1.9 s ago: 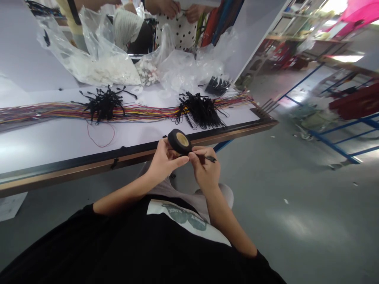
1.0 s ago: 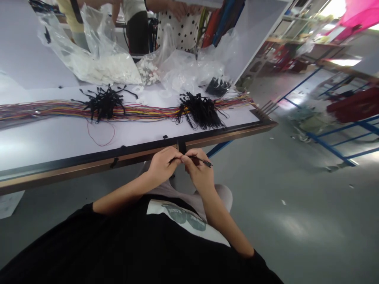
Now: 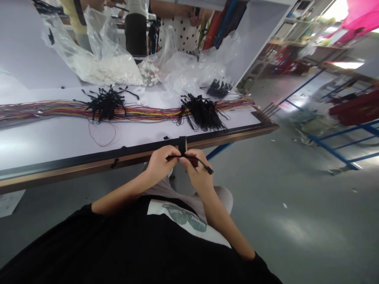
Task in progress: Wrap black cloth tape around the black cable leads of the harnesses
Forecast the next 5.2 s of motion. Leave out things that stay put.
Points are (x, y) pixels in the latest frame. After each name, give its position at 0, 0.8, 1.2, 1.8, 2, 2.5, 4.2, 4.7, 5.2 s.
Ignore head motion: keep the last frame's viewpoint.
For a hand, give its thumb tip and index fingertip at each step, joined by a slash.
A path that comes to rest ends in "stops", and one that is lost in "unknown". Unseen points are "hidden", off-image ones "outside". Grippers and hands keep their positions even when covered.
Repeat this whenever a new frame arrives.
black cloth tape roll: (183, 145) (182, 151) (182, 143) (191, 167) (188, 167) (186, 142) hidden (178, 170) (187, 156)
black cable lead with connector: (194, 159) (202, 161) (203, 159) (210, 155) (206, 160) (211, 161) (213, 166) (215, 167) (210, 170)
left hand: (178, 158)/(179, 159) (184, 171)/(179, 159) (184, 159)/(180, 154) (184, 189)/(187, 165) (187, 161)/(182, 161) (184, 158)/(180, 147) unknown
right hand: (185, 156)/(186, 158) (189, 156)/(192, 162) (189, 155)/(191, 158) (191, 154)/(196, 159) (190, 156)/(194, 161) (192, 155)/(194, 158) (188, 161)/(189, 165) (191, 159)/(193, 165) (189, 160)/(190, 164)

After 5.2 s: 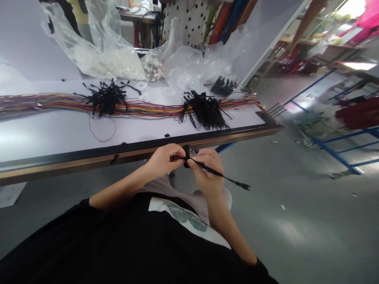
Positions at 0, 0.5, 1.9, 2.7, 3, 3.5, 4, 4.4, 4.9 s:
black cloth tape roll: (188, 155) (182, 143) (189, 161) (181, 156) (181, 154) (181, 152) (181, 154) (203, 137) (191, 144)
black cable lead with connector: (212, 170) (215, 169) (190, 148) (171, 140) (173, 142) (169, 140) (176, 140) (175, 133) (193, 131)
left hand: (184, 161)/(182, 159) (185, 160)/(181, 151) (182, 153)/(182, 156) (174, 159)/(173, 162) (179, 157)/(175, 161) (174, 160)/(173, 163) (175, 156)/(172, 162) (182, 162)/(179, 165) (181, 153)/(174, 161)
right hand: (190, 159)/(191, 163) (189, 158)/(189, 158) (183, 159)/(180, 151) (179, 156)/(173, 149) (180, 155)/(175, 150) (179, 157)/(174, 151) (179, 156)/(175, 150) (196, 137)/(192, 133) (181, 139)/(187, 144)

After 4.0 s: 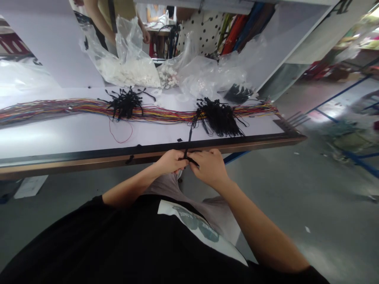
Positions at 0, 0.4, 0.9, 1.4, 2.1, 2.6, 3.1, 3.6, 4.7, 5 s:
black cloth tape roll: (193, 159) (216, 143) (205, 150) (193, 147) (204, 127) (197, 126) (204, 146) (205, 149) (210, 157) (205, 157)
black cable lead with connector: (188, 145) (188, 139) (206, 137) (203, 136) hidden hidden hidden hidden hidden hidden
black cable lead with connector: hidden hidden hidden hidden hidden (184, 110) (197, 126) (203, 134) (204, 142) (205, 150)
left hand: (187, 161)/(183, 166) (195, 167)/(191, 170) (193, 158)/(186, 166) (176, 150)/(181, 150) (137, 116)/(137, 118) (169, 122)/(169, 124) (199, 127)/(198, 126) (194, 142)/(196, 136) (199, 147)/(195, 138) (197, 149)/(200, 149)
right hand: (190, 161)/(186, 155) (209, 143)/(204, 139) (194, 144)/(200, 150) (194, 134)/(199, 145) (200, 124)/(201, 125) (195, 123)/(194, 126) (202, 139)/(196, 142) (208, 154)/(211, 140) (210, 153)/(205, 155) (204, 153)/(200, 156)

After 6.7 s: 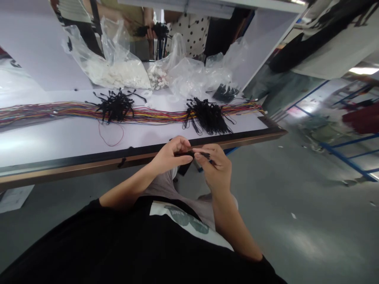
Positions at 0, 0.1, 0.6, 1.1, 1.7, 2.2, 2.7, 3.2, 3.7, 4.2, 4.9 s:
black cloth tape roll: (185, 164) (192, 145) (178, 142) (186, 155) (178, 143) (187, 145) (181, 143) (187, 143) (184, 144) (187, 175) (180, 147)
black cable lead with connector: (193, 151) (192, 153) (194, 154) (195, 156) (199, 159) (202, 158) (205, 158) (205, 158) (208, 158) (211, 154) (208, 161)
left hand: (192, 159)/(190, 151) (190, 156)/(188, 153) (189, 145)/(188, 150) (191, 163)/(186, 156) (193, 153)/(187, 154) (187, 156)/(185, 153) (194, 152)/(186, 157) (185, 157)/(182, 150) (185, 150)/(191, 153) (186, 203)/(193, 170) (192, 151)/(185, 156)
right hand: (196, 153)/(193, 149) (194, 153)/(190, 151) (192, 152)/(194, 154) (194, 154)/(196, 158) (190, 154)/(192, 159) (197, 154)/(198, 159) (192, 153)/(195, 158) (195, 155)/(197, 160) (195, 154)/(198, 158) (198, 152)/(201, 157) (190, 156)/(193, 162)

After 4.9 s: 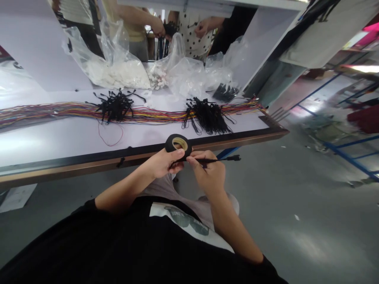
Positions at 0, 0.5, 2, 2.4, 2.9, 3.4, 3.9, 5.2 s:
black cloth tape roll: (178, 147) (186, 150) (190, 152) (182, 144) (195, 171) (191, 151) (189, 144) (193, 174)
black cable lead with connector: (206, 161) (213, 160) (214, 155) (215, 159) (223, 156) (221, 159) (223, 159) (212, 159)
left hand: (190, 151)/(184, 155) (191, 165)/(186, 157) (187, 156)/(187, 160) (190, 148)/(187, 152) (191, 196)/(193, 166) (188, 156)/(188, 158) (187, 159)/(185, 156) (190, 163)/(188, 163)
right hand: (188, 156)/(191, 161) (196, 154)/(201, 162) (194, 153)/(194, 154) (191, 155)/(194, 160) (199, 150)/(201, 157) (197, 152)/(197, 158) (195, 156)/(195, 158) (190, 158)/(193, 164)

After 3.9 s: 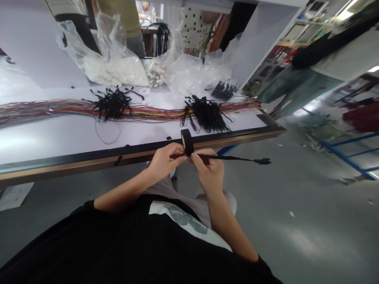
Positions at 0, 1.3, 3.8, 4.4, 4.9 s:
black cloth tape roll: (187, 142) (191, 172) hidden (206, 148) (213, 162)
black cable lead with connector: (221, 157) (210, 157) (173, 124) hidden hidden
black cable lead with connector: hidden hidden hidden (140, 93) (176, 104)
left hand: (185, 157)/(184, 154) (188, 161)/(187, 161) (158, 144)/(154, 148) (165, 109)/(156, 108) (174, 106)/(169, 103)

